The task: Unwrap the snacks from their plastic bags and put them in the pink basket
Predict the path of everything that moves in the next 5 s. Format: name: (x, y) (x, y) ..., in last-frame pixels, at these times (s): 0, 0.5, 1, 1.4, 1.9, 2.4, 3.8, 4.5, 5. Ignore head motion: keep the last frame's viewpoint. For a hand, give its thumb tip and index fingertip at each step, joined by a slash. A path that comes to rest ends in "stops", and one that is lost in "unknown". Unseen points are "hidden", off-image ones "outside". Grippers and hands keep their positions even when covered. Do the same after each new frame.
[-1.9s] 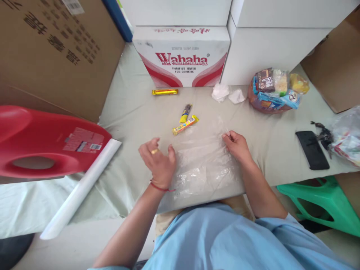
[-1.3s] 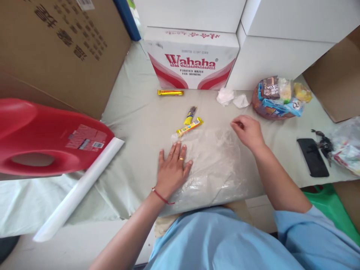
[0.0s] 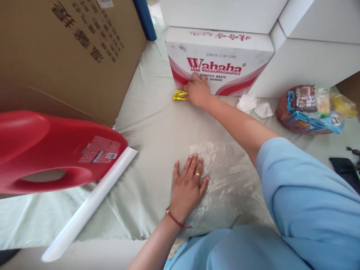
clear plastic bag: (225, 184) (225, 184) (225, 184) (225, 184) (225, 184) (225, 184) (225, 184) (222, 181) (220, 169)
yellow snack bar: (181, 94) (230, 109) (221, 167) (225, 155) (215, 165) (219, 163) (216, 169) (223, 171) (223, 171)
yellow and brown snack bar: (220, 116) (225, 113) (223, 142) (222, 166) hidden hidden hidden (224, 167) (224, 167)
yellow and red snack bar: (181, 98) (220, 118) (221, 175) (221, 174) (214, 172) (220, 171) (217, 176) (225, 177) (225, 177)
left hand: (207, 177)/(204, 160) (207, 176)/(203, 158) (206, 175)/(202, 157) (203, 174)/(202, 157) (204, 174)/(202, 157) (206, 174)/(203, 157) (203, 173)/(203, 157) (186, 212)/(202, 195) (191, 188)/(193, 190)
right hand: (186, 95)/(187, 93) (219, 122)/(222, 119) (227, 178)/(227, 174) (225, 163)/(228, 163) (217, 176)/(217, 162) (228, 175)/(224, 164) (224, 175)/(215, 166) (259, 212)/(252, 209) (256, 171)/(251, 171)

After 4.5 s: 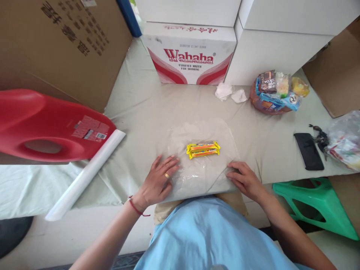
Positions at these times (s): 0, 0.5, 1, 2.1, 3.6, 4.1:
clear plastic bag: (202, 159) (199, 147) (199, 142) (190, 150) (206, 143) (195, 140)
yellow snack bar: (203, 149) (203, 149) (203, 149) (195, 148) (203, 142) (193, 140)
yellow and red snack bar: (204, 154) (204, 154) (204, 154) (194, 154) (203, 147) (191, 145)
left hand: (168, 181)/(182, 167) (172, 162)/(175, 164) (146, 153)/(149, 149) (160, 145)/(164, 140) (204, 161)/(208, 144) (206, 163)/(208, 148)
right hand: (231, 178)/(225, 177) (222, 140)/(222, 144) (215, 120)/(214, 118) (199, 154)/(195, 154) (223, 141)/(223, 142) (199, 138)/(199, 139)

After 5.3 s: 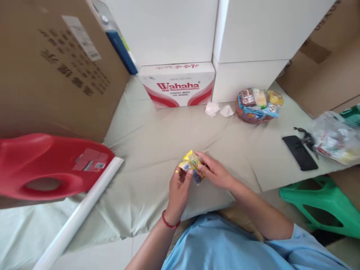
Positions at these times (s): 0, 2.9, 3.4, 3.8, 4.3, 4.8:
clear plastic bag: (192, 165) (262, 97) (260, 97) (259, 97) (260, 95) (274, 93)
yellow snack bar: (192, 160) (264, 96) (262, 96) (260, 96) (262, 94) (276, 92)
yellow and brown snack bar: (193, 170) (258, 97) (256, 97) (256, 98) (257, 96) (272, 95)
yellow and red snack bar: (188, 166) (266, 97) (265, 97) (263, 94) (265, 94) (279, 92)
pink basket of snacks: (256, 110) (256, 110) (256, 110) (256, 110) (253, 107) (264, 105)
right hand: (198, 165)/(191, 155) (266, 103)/(267, 100) (277, 87)/(274, 88) (259, 93)/(260, 89) (234, 110)/(231, 109) (261, 119)/(255, 120)

